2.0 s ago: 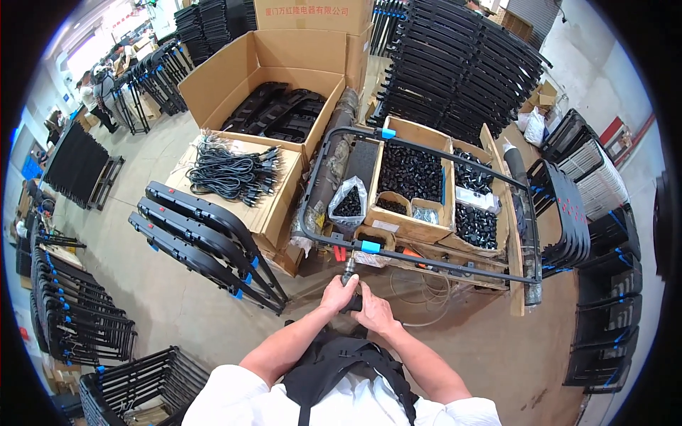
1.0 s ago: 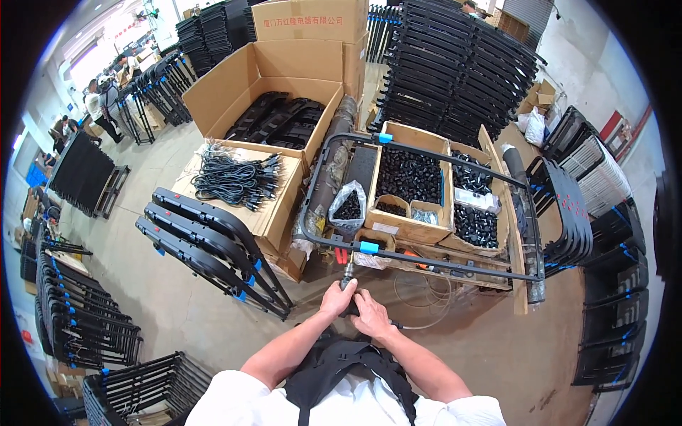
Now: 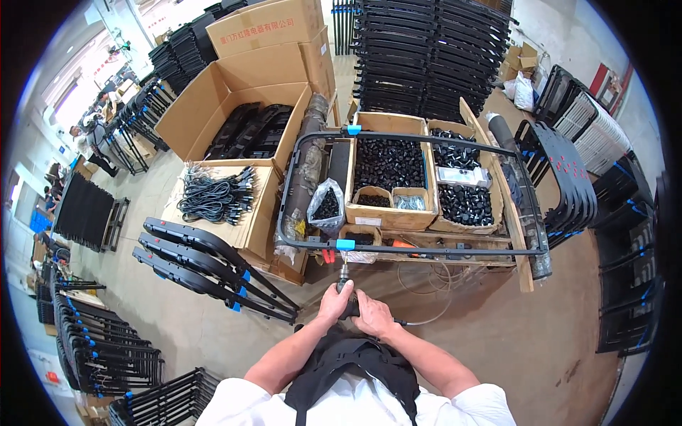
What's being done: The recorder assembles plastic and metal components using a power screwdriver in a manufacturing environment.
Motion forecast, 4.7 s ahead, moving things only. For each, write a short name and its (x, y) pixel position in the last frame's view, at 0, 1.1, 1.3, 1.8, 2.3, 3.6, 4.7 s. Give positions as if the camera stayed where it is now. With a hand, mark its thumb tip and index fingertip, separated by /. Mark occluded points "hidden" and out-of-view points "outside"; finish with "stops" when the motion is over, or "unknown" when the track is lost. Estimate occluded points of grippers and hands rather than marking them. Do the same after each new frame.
pneumatic power screwdriver: (345, 290) (344, 285) (346, 289) (347, 304) (441, 280) hidden hidden
black threaded foot knob: hidden hidden hidden hidden hidden (493, 166) (509, 155)
left hand: (351, 282)/(344, 287) (350, 278)/(341, 283) (352, 280)/(342, 286) (356, 296)/(350, 304) (429, 270)/(428, 269) (492, 165)/(493, 165) (510, 157)/(513, 155)
right hand: (354, 319)/(360, 292) (352, 314)/(353, 295) (354, 317)/(355, 298) (360, 332)/(361, 311) (439, 303)/(451, 290) (469, 233)/(467, 235) (506, 214)/(498, 212)

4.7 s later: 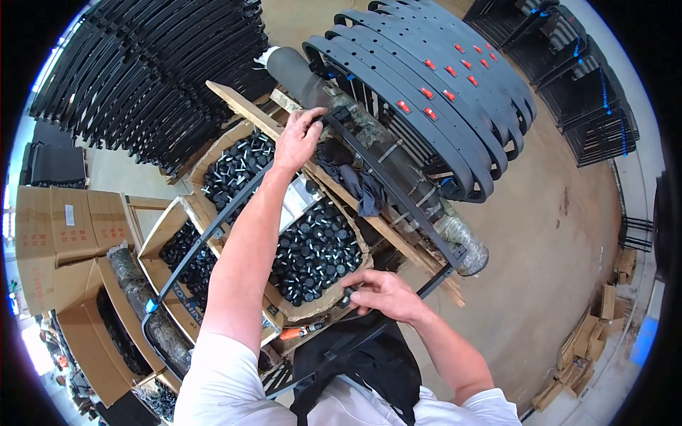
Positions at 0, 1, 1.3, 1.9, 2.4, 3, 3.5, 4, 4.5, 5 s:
black threaded foot knob: (347, 294) (458, 277) (454, 276) (459, 263) (461, 266) (468, 280) (458, 270) hidden hidden hidden
left hand: (320, 124)/(325, 111) (313, 120)/(324, 112) (322, 119)/(326, 112) (321, 120)/(325, 110) (320, 118)/(321, 109) (318, 118)/(320, 110) (317, 115)/(319, 103) (271, 115)/(255, 100) (259, 113)/(246, 110) (338, 123)/(326, 118)
right hand: (355, 299)/(346, 286) (456, 286)/(459, 272) (452, 284)/(455, 271) (452, 270)/(463, 265) (451, 278)/(466, 274) (464, 288)/(470, 280) (452, 279)/(466, 273) (450, 270)/(467, 272) stops

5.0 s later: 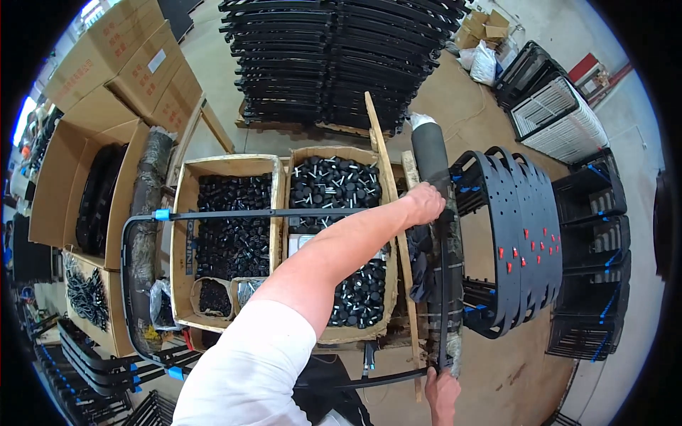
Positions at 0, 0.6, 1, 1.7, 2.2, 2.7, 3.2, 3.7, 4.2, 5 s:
black threaded foot knob: hidden hidden hidden (337, 246) (259, 325) (249, 378) (284, 385) (287, 379) hidden hidden
black threaded foot knob: hidden hidden hidden hidden (329, 335) (330, 377) (337, 378) (333, 309) (286, 196) hidden
left hand: (439, 219)/(433, 208) (352, 180)/(362, 174) (350, 183)/(360, 176) (333, 249)/(332, 239) (258, 332)/(255, 321) (249, 384)/(251, 370) (281, 390)/(286, 380) (282, 385)/(292, 379) (284, 388)/(290, 380) (294, 385)/(295, 372)
right hand: (431, 371)/(441, 379) (430, 373)/(441, 379) (429, 373)/(440, 380) (370, 305)/(385, 277) (323, 346)/(327, 329) (327, 387)/(332, 372) (334, 387)/(341, 371) (330, 318)/(330, 300) (290, 204)/(281, 192) (272, 202)/(288, 193)

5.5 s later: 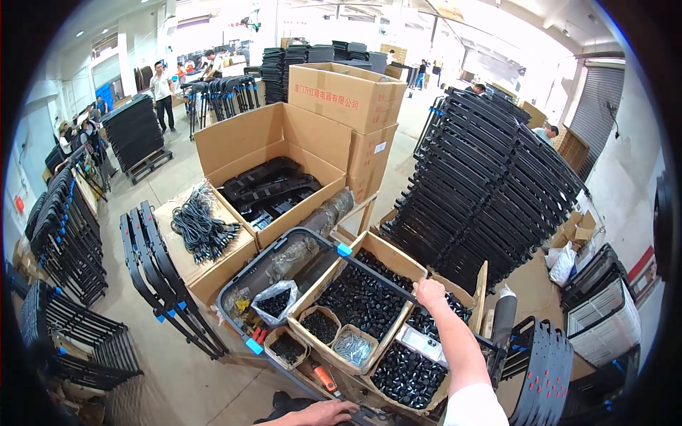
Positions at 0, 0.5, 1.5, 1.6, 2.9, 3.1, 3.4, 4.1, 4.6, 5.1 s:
right hand: (413, 286)/(422, 287) (418, 292)/(427, 293) (428, 299)/(431, 295) (428, 299)/(431, 295) (424, 298)/(425, 297) (423, 299)/(424, 297) (424, 299)/(427, 298) (411, 289)/(423, 295) (421, 302)/(425, 296) (422, 303)/(424, 299)

